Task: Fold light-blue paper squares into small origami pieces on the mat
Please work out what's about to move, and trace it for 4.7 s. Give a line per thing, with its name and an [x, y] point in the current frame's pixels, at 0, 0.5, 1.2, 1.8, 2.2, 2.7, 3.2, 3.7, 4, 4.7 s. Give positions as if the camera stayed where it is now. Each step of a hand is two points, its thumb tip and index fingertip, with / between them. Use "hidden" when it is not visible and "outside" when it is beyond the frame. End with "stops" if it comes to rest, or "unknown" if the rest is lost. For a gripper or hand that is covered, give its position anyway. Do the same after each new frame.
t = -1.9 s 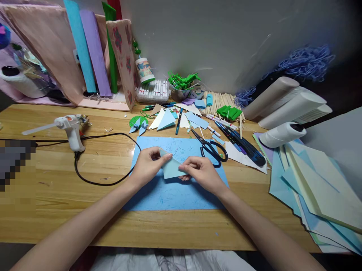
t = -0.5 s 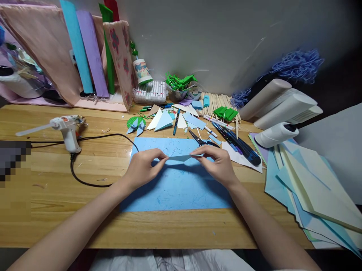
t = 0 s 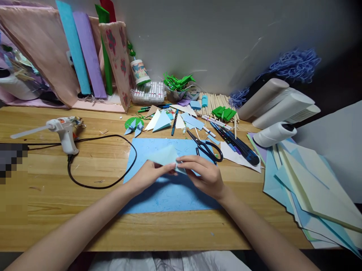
small light-blue origami paper: [167, 157] [167, 155] [169, 159] [171, 159] [171, 157] [173, 160] [183, 149] [169, 165] [169, 166] [173, 164]
left hand: [177, 167]/[178, 171] [168, 155]/[167, 162] [174, 164]/[174, 165] [173, 166]/[172, 168] [172, 164]/[170, 165] [170, 170]/[169, 173] [159, 153]/[158, 153] [173, 168]/[173, 173] [171, 162]/[170, 165] [171, 156]/[179, 165]
right hand: [189, 168]/[178, 167] [175, 167]/[180, 170] [177, 165]/[180, 164] [181, 164]/[184, 166] [190, 154]/[191, 154] [179, 165]/[181, 168] [188, 155]/[189, 158] [179, 170]/[176, 162] [183, 174]/[176, 178] [180, 163]/[187, 167]

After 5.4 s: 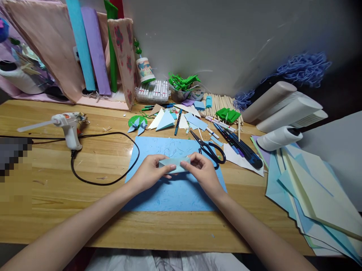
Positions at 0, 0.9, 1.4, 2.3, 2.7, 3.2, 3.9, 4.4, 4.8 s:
small light-blue origami paper: [175, 165] [177, 165] [177, 171] [172, 170] [180, 180] [176, 182] [178, 173] [177, 166] [176, 173]
left hand: [180, 166]/[177, 167] [178, 163]/[177, 168] [177, 168]/[168, 180] [179, 164]/[178, 174] [184, 175]/[181, 182] [179, 168]/[176, 169] [175, 165]/[176, 169] [170, 157]/[169, 160] [175, 165]/[175, 169]
right hand: [182, 162]/[190, 166] [184, 160]/[187, 163] [183, 163]/[187, 165] [181, 162]/[181, 170] [181, 162]/[181, 165] [177, 169]/[178, 173] [182, 165]/[180, 167] [191, 159]/[190, 161] [182, 165]/[180, 167]

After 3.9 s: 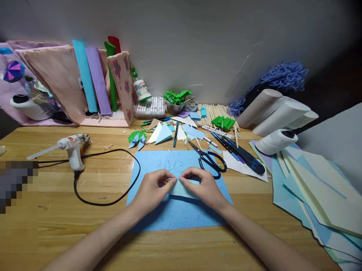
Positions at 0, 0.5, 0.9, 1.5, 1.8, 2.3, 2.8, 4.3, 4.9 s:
small light-blue origami paper: [180, 187] [178, 179] [177, 188] [190, 172] [182, 183] [178, 179] [172, 175] [179, 178] [179, 179]
left hand: [176, 179]/[177, 183] [170, 172]/[170, 174] [176, 179]/[177, 183] [162, 167]/[162, 169] [183, 196]/[184, 172] [175, 176]/[178, 181] [173, 174]/[176, 173] [177, 178]/[175, 185] [175, 178]/[176, 186]
right hand: [183, 179]/[181, 181] [191, 171]/[191, 173] [183, 179]/[181, 180] [193, 166]/[194, 168] [184, 174]/[183, 176] [183, 175]/[180, 172] [191, 181]/[176, 175] [182, 176]/[184, 181] [182, 176]/[184, 182]

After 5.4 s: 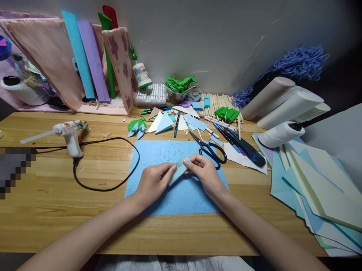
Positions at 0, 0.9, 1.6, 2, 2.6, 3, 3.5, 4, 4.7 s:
small light-blue origami paper: [179, 169] [177, 169] [179, 179] [180, 181] [179, 178] [179, 175] [176, 176] stops
right hand: [184, 162]/[186, 165] [183, 162]/[185, 162] [183, 163]/[183, 167] [183, 163]/[186, 170] [179, 167]/[181, 175] [179, 170]/[184, 179] [177, 173]/[191, 184] [178, 171]/[177, 174] [179, 170]/[179, 173]

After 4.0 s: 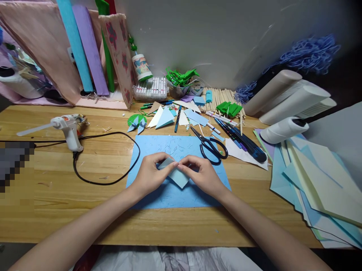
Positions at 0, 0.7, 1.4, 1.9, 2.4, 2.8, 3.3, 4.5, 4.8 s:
small light-blue origami paper: [175, 173] [177, 173] [175, 167] [181, 163] [178, 157] [175, 154] [176, 151] [176, 152] [177, 154]
left hand: [178, 163]/[177, 166] [175, 165]/[178, 167] [173, 159]/[174, 162] [168, 157]/[169, 159] [174, 161]/[179, 164] [174, 154]/[179, 165] [173, 154]/[177, 159] [172, 154]/[179, 163] [170, 151]/[181, 157]
right hand: [179, 165]/[178, 169] [180, 165]/[179, 168] [182, 162]/[181, 164] [188, 154]/[188, 157] [190, 149]/[181, 154] [185, 155]/[186, 150] [186, 155]/[190, 146] [188, 159]/[184, 152] [187, 164]/[177, 158]

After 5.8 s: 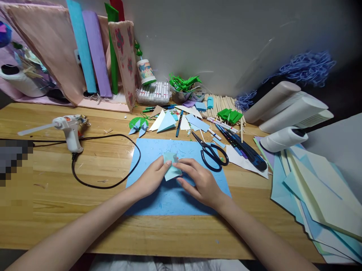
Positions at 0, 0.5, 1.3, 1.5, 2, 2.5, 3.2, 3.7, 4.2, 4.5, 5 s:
small light-blue origami paper: [172, 166] [176, 180] [178, 189] [178, 189] [179, 189] [171, 170] [179, 172] [175, 178] [178, 181] [178, 171] [178, 173]
left hand: [173, 160]/[179, 158] [176, 179]/[186, 171] [180, 178]/[190, 175] [182, 176]/[185, 181] [180, 182]/[172, 190] [176, 165]/[176, 174] [178, 169]/[175, 179] [182, 176]/[164, 182] [182, 171]/[182, 184] [186, 183]/[181, 173] [182, 172]/[175, 176]
right hand: [180, 180]/[173, 165] [183, 171]/[178, 163] [180, 173]/[177, 171] [181, 171]/[180, 173] [180, 172]/[182, 177] [179, 180]/[181, 167] [184, 169]/[184, 172] [181, 175]/[183, 174] [181, 172]/[183, 173] [183, 165]/[185, 169] [180, 170]/[184, 174]

